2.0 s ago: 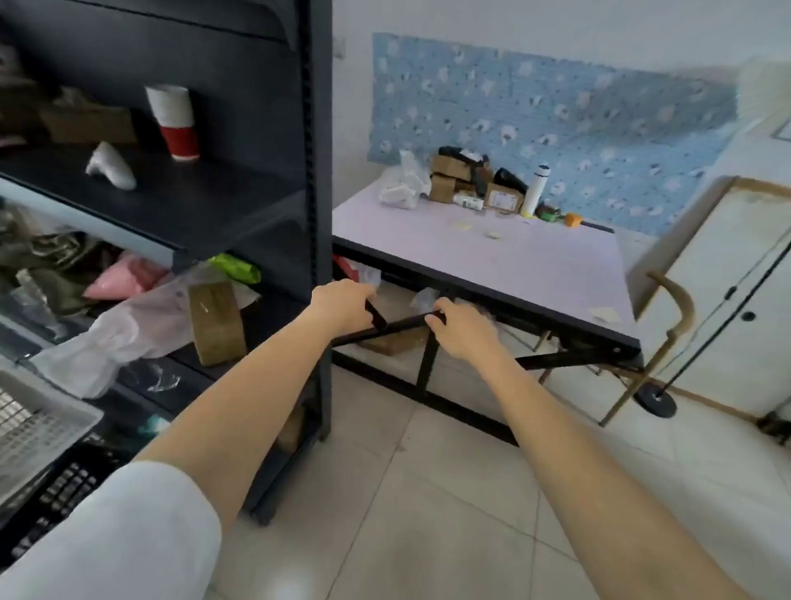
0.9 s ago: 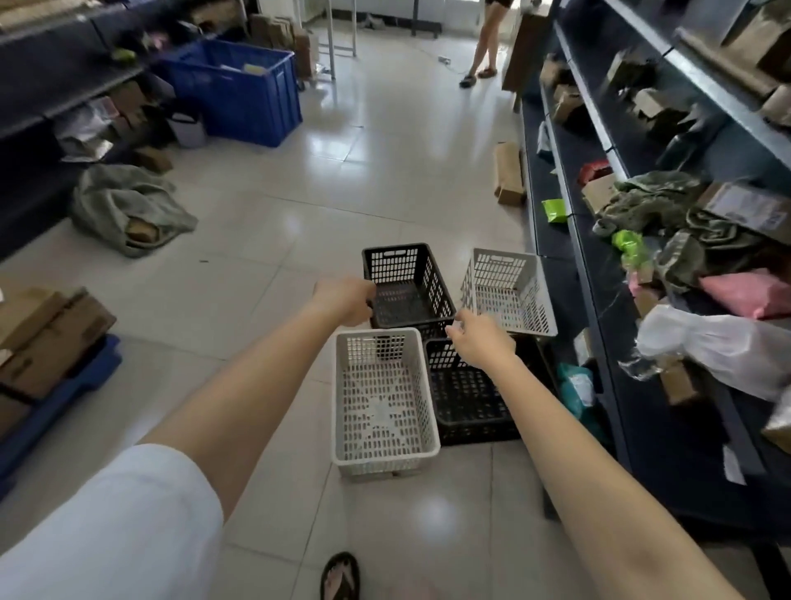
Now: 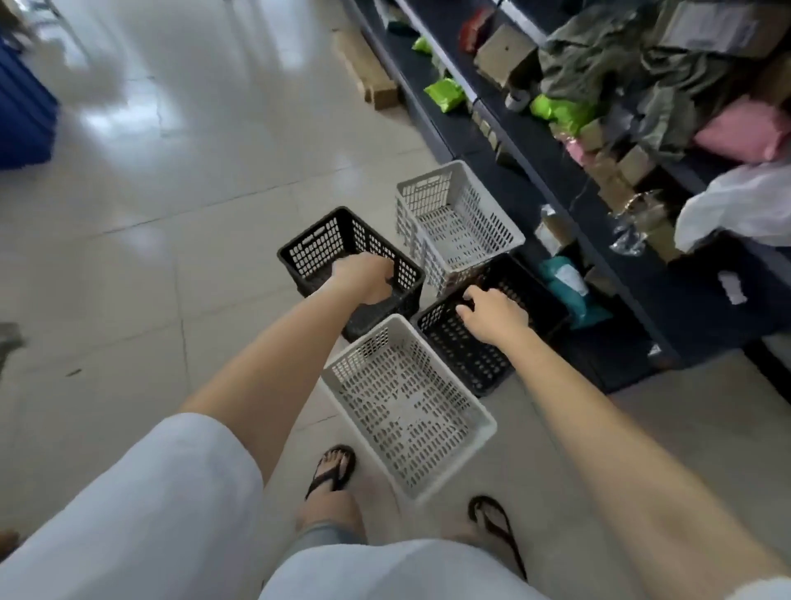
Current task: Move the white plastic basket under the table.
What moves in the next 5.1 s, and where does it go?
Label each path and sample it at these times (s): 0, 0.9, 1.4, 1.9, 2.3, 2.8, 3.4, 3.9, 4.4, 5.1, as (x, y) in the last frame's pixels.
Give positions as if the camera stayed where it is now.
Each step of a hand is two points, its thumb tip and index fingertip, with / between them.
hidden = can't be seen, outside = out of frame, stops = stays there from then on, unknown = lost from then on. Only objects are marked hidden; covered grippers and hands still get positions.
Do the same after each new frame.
white plastic basket: (408, 408) (408, 408) (406, 404) (401, 405) (410, 425) (473, 479) outside outside outside outside
left hand: (384, 285)/(385, 277) (351, 346)/(362, 341) (351, 354)/(358, 346) (353, 347)/(362, 345) (361, 356)/(373, 355) (418, 384)/(429, 383) (614, 456)/(626, 464) outside outside outside
right hand: (458, 302)/(467, 296) (446, 431)/(448, 421) (444, 462)/(455, 452) (447, 473)/(458, 462) (459, 507)/(471, 496) outside/(566, 599) outside outside outside outside

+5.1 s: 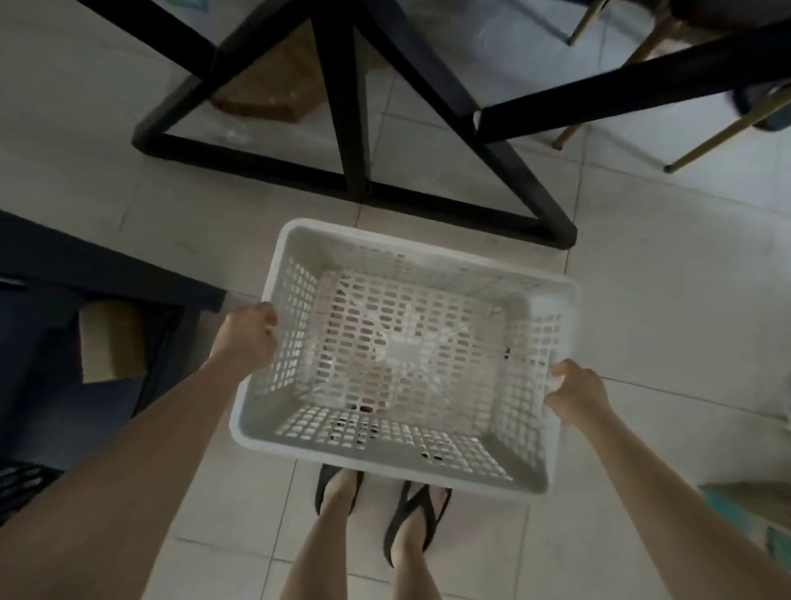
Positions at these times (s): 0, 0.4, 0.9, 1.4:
white plastic basket: (405, 356) (412, 322) (411, 316) (413, 335)
left hand: (258, 328)/(271, 320) (295, 293)/(300, 295) (301, 302)/(298, 299) (301, 304)/(297, 292)
right hand: (557, 401)/(555, 374) (525, 370)/(529, 348) (516, 356)/(518, 336) (492, 344)/(485, 317)

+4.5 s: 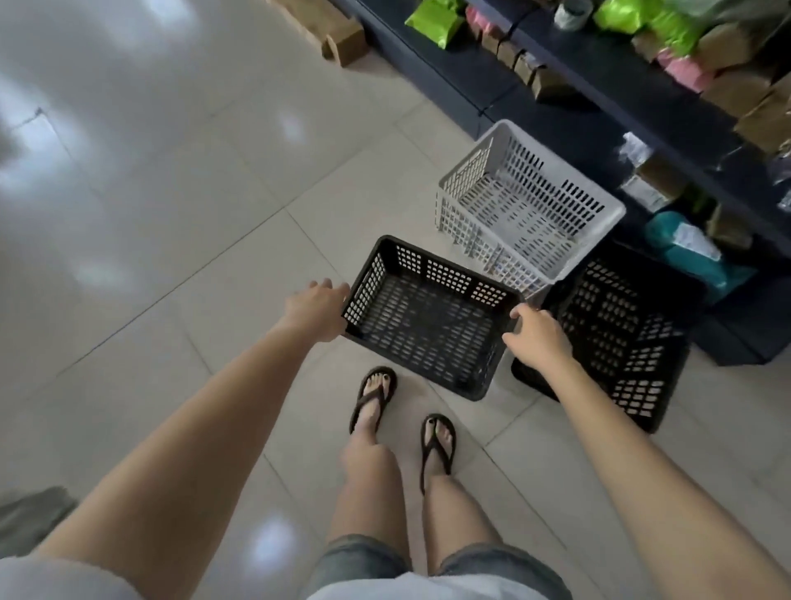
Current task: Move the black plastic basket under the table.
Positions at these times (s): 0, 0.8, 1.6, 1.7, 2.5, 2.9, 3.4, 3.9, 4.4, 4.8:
black plastic basket: (429, 317) (428, 319) (434, 323) (436, 321) (550, 372) outside outside outside outside outside
left hand: (340, 316)/(343, 291) (362, 289)/(368, 272) (362, 275)/(373, 265) (363, 270)/(374, 258) (456, 236)/(467, 230) (744, 330)/(742, 324) outside outside outside outside
right hand: (507, 331)/(512, 314) (489, 344)/(497, 334) (516, 364)/(522, 346) (524, 366)/(531, 348) (735, 507)/(753, 478) outside outside outside outside outside

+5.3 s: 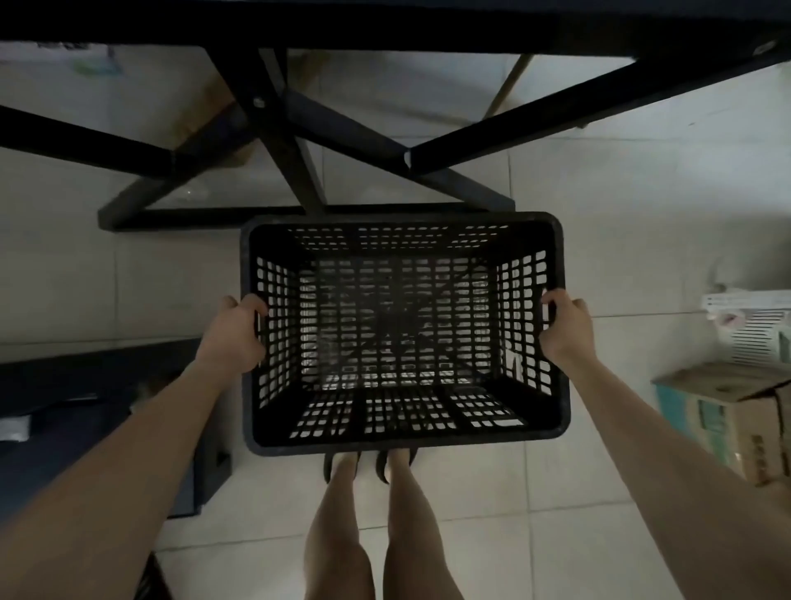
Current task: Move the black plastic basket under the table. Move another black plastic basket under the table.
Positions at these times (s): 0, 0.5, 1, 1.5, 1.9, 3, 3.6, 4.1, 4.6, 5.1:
black plastic basket: (404, 332) (408, 329) (412, 323) (382, 361) stops
left hand: (257, 347)/(258, 314) (259, 342)/(265, 309) (264, 339)/(269, 302) (236, 407)/(235, 369) (100, 530)/(100, 490) unknown
right hand: (557, 334)/(545, 300) (553, 337)/(545, 303) (559, 334)/(550, 301) (509, 324)/(512, 287) (426, 333)/(408, 293) outside outside outside outside outside

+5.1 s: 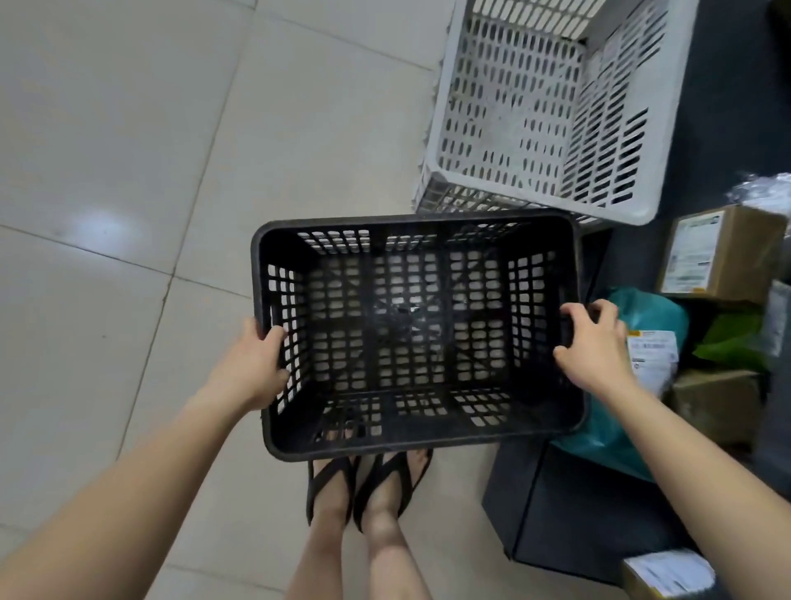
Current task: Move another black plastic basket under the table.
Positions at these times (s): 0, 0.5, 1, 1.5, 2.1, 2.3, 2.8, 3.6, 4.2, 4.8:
black plastic basket: (418, 334) (412, 339) (374, 371) (281, 519) outside outside outside hidden outside outside
left hand: (282, 368)/(279, 339) (249, 361)/(262, 348) (126, 408)/(139, 387) outside unknown
right hand: (564, 349)/(566, 309) (561, 356)/(564, 324) (591, 422)/(580, 379) outside unknown

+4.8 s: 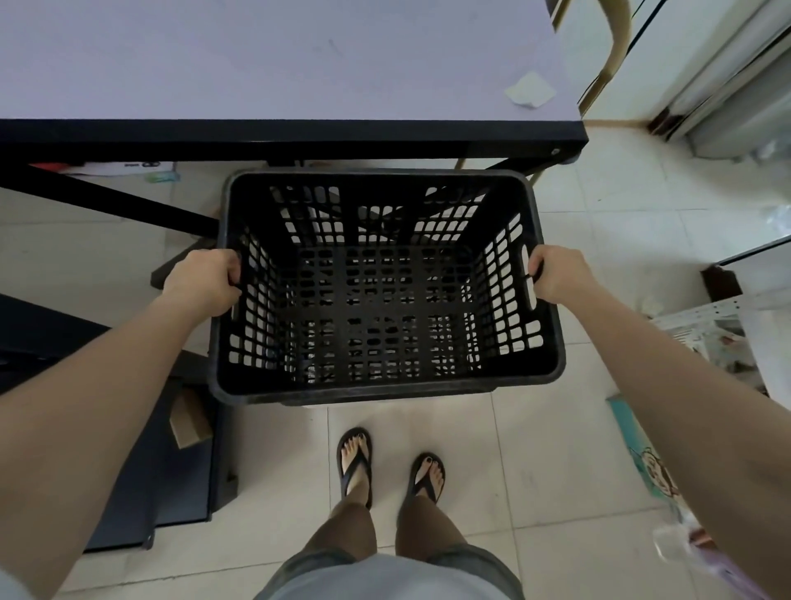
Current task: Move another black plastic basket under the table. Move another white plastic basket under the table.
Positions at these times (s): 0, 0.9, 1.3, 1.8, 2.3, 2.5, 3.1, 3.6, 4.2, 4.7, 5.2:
black plastic basket: (386, 287) (399, 287) (407, 288) (403, 285) (391, 295) (391, 295) (391, 295) (391, 295) hidden hidden hidden
left hand: (236, 291)/(232, 283) (236, 293)/(242, 284) (242, 296)/(250, 287) (242, 299)/(246, 280) (154, 397)/(152, 380) (131, 557)/(125, 537) unknown
right hand: (548, 280)/(533, 275) (551, 291)/(538, 283) (560, 287)/(541, 281) (533, 295)/(540, 268) (483, 270)/(478, 232) (441, 320)/(432, 290) outside outside unknown

